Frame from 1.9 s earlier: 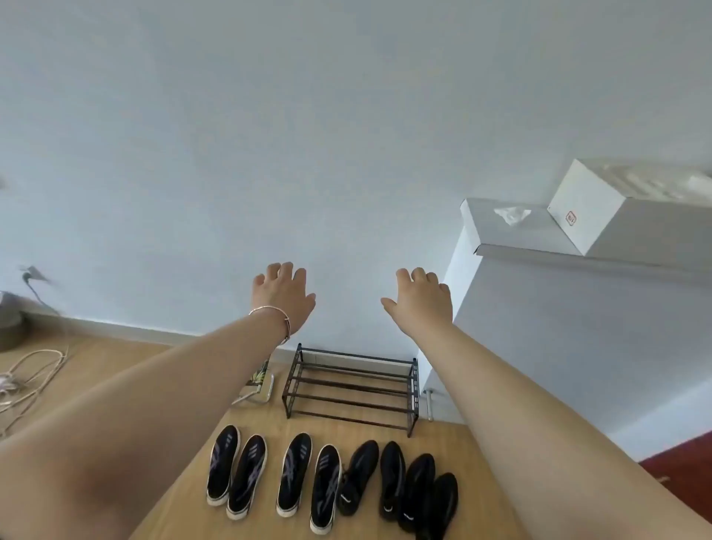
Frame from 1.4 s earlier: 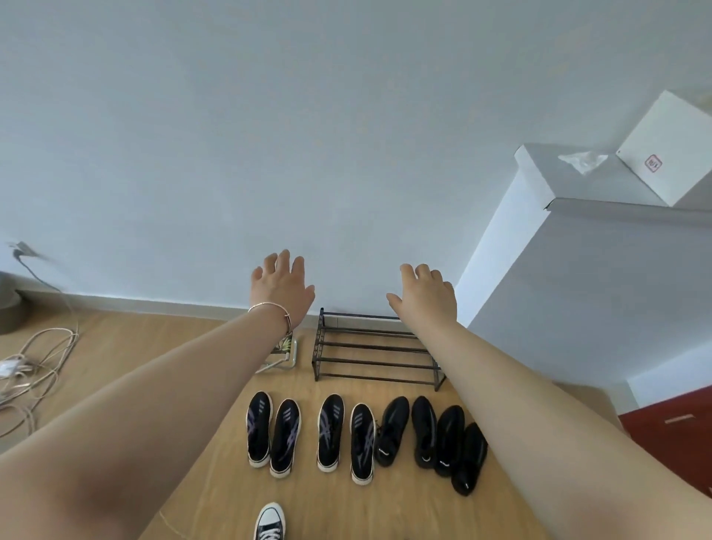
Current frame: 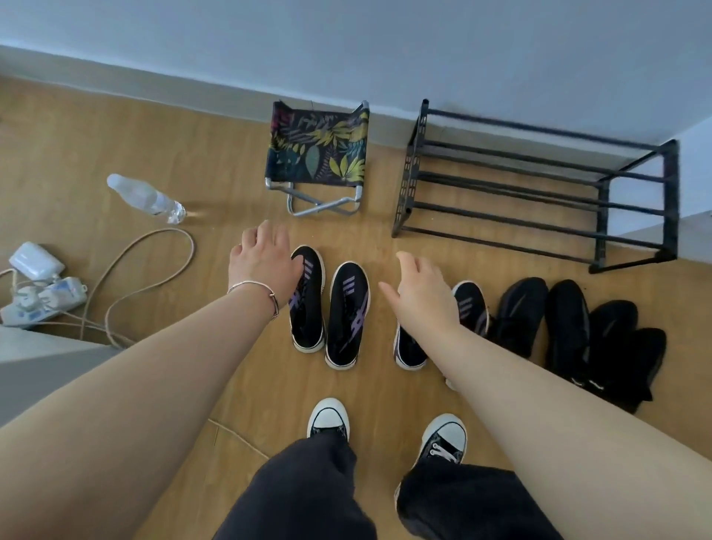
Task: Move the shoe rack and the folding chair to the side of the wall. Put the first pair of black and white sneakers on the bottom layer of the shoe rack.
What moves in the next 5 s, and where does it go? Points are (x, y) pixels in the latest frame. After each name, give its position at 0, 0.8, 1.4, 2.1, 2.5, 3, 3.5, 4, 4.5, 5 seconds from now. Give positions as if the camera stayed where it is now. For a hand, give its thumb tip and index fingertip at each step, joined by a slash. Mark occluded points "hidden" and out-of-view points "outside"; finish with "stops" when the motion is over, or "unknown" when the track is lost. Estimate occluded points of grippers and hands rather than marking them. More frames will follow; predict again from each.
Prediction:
black and white sneaker with purple stripes: (307, 298) (306, 298) (317, 303) (349, 295) (409, 290) (433, 242) (429, 240) (430, 241) (438, 206) (438, 193)
black and white sneaker with purple stripes: (347, 315) (348, 315) (357, 318) (403, 308) (454, 298) (474, 252) (473, 251) (474, 252) (479, 214) (479, 203)
left hand: (296, 255)/(281, 237) (294, 312)/(290, 305) (310, 316)/(304, 311) (336, 306)/(333, 301) (396, 302)/(396, 297) (421, 251)/(417, 243) (418, 260)/(406, 249) (420, 278)/(408, 267) (428, 241)/(419, 232) (426, 228)/(410, 215)
right hand: (383, 279)/(400, 252) (362, 317)/(366, 315) (360, 321)/(372, 309) (412, 307)/(416, 296) (467, 302)/(471, 293) (487, 257)/(489, 249) (475, 271)/(486, 258) (466, 294)/(470, 284) (478, 254)/(486, 242) (476, 243)/(486, 231)

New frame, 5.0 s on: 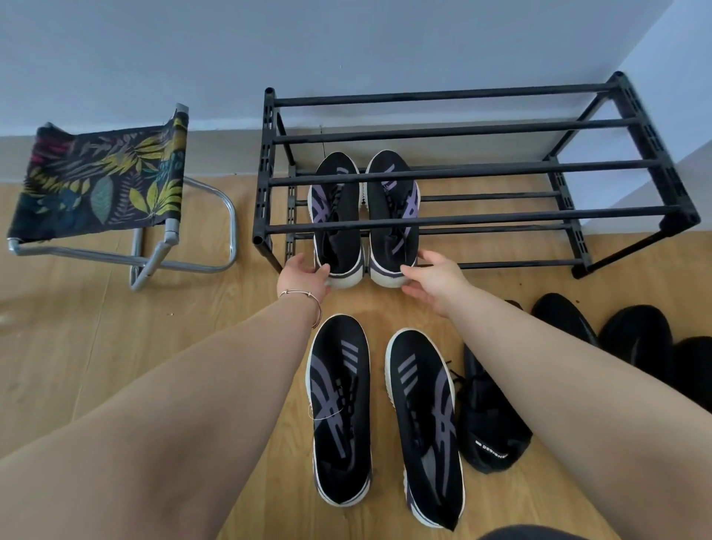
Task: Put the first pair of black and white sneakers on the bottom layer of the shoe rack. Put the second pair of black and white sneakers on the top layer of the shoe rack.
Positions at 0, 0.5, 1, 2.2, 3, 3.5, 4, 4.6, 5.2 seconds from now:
black and white sneaker with purple stripes: (337, 218) (338, 217) (338, 262) stops
black and white sneaker with purple stripes: (393, 218) (393, 218) (395, 260) stops
black and white sneaker with gray-purple stripes: (339, 409) (339, 409) (339, 409) (343, 408) (332, 406) (336, 397) (362, 352) (328, 186) (325, 179)
black and white sneaker with gray-purple stripes: (425, 426) (425, 426) (425, 426) (423, 423) (396, 423) (407, 413) (446, 362) (422, 197) (403, 185)
left hand: (325, 267)/(304, 255) (339, 286)/(321, 259) (354, 327)/(337, 287) (329, 427)/(312, 413) (315, 442)/(302, 413) (318, 432)/(308, 401) (336, 397)/(329, 360) (295, 225)/(294, 197) (295, 191)/(292, 178)
right hand: (401, 272)/(414, 253) (404, 281)/(418, 244) (409, 342)/(414, 289) (434, 425)/(449, 404) (410, 452)/(422, 416) (426, 434)/(435, 408) (473, 402)/(481, 366) (445, 227)/(456, 206) (431, 179)/(434, 179)

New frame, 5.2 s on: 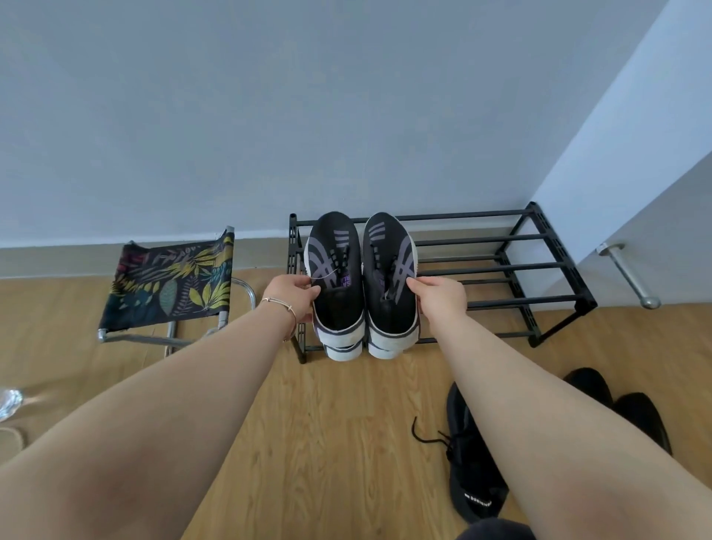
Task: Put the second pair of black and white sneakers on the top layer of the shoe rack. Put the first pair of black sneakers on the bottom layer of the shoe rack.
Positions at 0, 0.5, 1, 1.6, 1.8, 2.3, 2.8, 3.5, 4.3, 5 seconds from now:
black and white sneaker with gray-purple stripes: (335, 279) (335, 280) (329, 258) (328, 257) stops
black and white sneaker with gray-purple stripes: (390, 282) (390, 281) (382, 258) (383, 257) (383, 255) stops
black lace-up sneaker: (475, 454) (475, 454) (475, 454) (475, 454) (475, 454) (475, 454) (475, 454) (475, 454) (484, 440) (488, 439)
left hand: (316, 290)/(312, 279) (325, 319)/(320, 302) (320, 291)/(314, 276) (310, 284)/(306, 269) (311, 277)/(307, 255) (336, 290)/(326, 242) (431, 277)/(418, 225) (512, 367)/(505, 324) (465, 428)/(441, 407) (477, 432)/(446, 423)
right hand: (410, 281)/(413, 280) (408, 323)/(416, 299) (404, 290)/(408, 273) (407, 286)/(413, 279) (405, 284)/(414, 272) (403, 297)/(422, 252) (500, 283)/(526, 234) (583, 400)/(603, 365) (553, 436)/(567, 427) (554, 440)/(565, 433)

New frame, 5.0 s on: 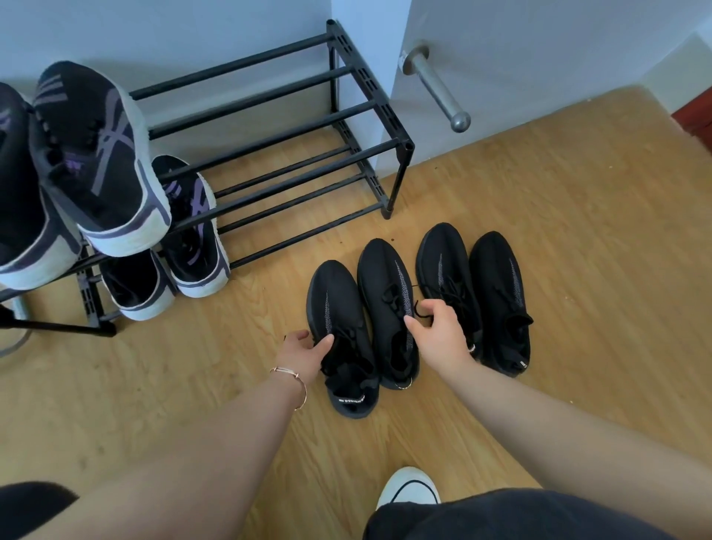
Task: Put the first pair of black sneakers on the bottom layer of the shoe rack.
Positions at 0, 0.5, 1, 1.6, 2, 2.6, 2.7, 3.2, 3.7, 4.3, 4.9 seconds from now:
black lace-up sneaker: (343, 338) (339, 336) (336, 319) (328, 319) (315, 296) (294, 250) (295, 250) (296, 250) (296, 249) (279, 203) (272, 188)
black lace-up sneaker: (388, 313) (388, 314) (390, 307) (381, 319) (369, 291) (344, 232) (344, 234) (345, 235) (344, 234) (325, 187) (318, 172)
left hand: (333, 335)/(308, 334) (331, 347)/(315, 341) (323, 332)/(316, 328) (317, 337)/(309, 329) (304, 320)/(299, 311) (286, 268)/(282, 262) (289, 270)/(286, 266) (300, 304)/(283, 302) (308, 299)/(293, 301) (287, 239)/(273, 242) (283, 233)/(272, 225)
right hand: (407, 314)/(422, 300) (395, 320)/(411, 311) (389, 329)/(416, 306) (393, 349)/(406, 313) (388, 320)/(399, 282) (370, 253)/(369, 223) (370, 256)/(368, 226) (375, 282)/(384, 270) (375, 272)/(381, 273) (355, 211)/(361, 216) (346, 203)/(346, 203)

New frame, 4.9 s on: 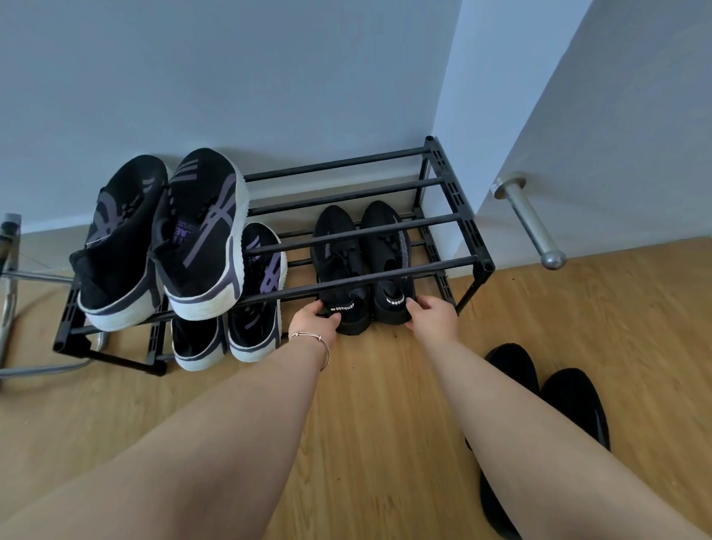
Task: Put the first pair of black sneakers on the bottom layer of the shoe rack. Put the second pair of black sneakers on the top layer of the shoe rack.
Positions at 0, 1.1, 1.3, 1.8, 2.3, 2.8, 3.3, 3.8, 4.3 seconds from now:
black lace-up sneaker: (511, 373) (511, 373) (511, 373) (511, 373) (511, 373) (511, 373) (513, 437) (509, 437) (527, 442)
black lace-up sneaker: (575, 407) (575, 407) (575, 407) (575, 407) (575, 407) (575, 407) (632, 485) (638, 483) (682, 510)
left hand: (339, 316)/(331, 303) (348, 342)/(326, 307) (333, 357)/(314, 307) (300, 328)/(282, 248) (446, 341)/(427, 271) (517, 401)/(487, 355) (493, 440)/(470, 421) (497, 464)/(473, 441) (509, 467)/(486, 442)
right hand: (409, 299)/(409, 298) (401, 341)/(416, 312) (396, 352)/(413, 314) (407, 379)/(444, 330) (544, 388)/(576, 335) (628, 437)/(648, 411) (600, 464)/(604, 476) (592, 501)/(601, 476) (625, 527)/(631, 488)

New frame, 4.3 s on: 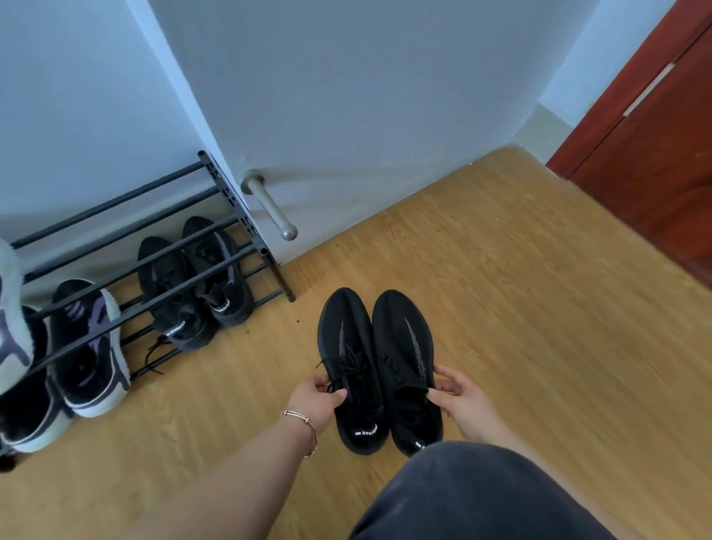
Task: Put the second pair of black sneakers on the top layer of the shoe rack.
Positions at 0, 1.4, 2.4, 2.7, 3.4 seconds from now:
black lace-up sneaker: (353, 371) (203, 360) (119, 280) (121, 279) (103, 267)
black lace-up sneaker: (407, 371) (280, 364) (189, 257) (183, 256) (171, 241)
left hand: (345, 395)/(334, 384) (187, 398)/(190, 384) (113, 299)/(124, 302) (102, 300)/(102, 300) (117, 308)/(114, 311)
right hand: (426, 398)/(430, 369) (319, 386)/(328, 344) (212, 252)/(222, 251) (210, 247)/(220, 245) (216, 282)/(231, 255)

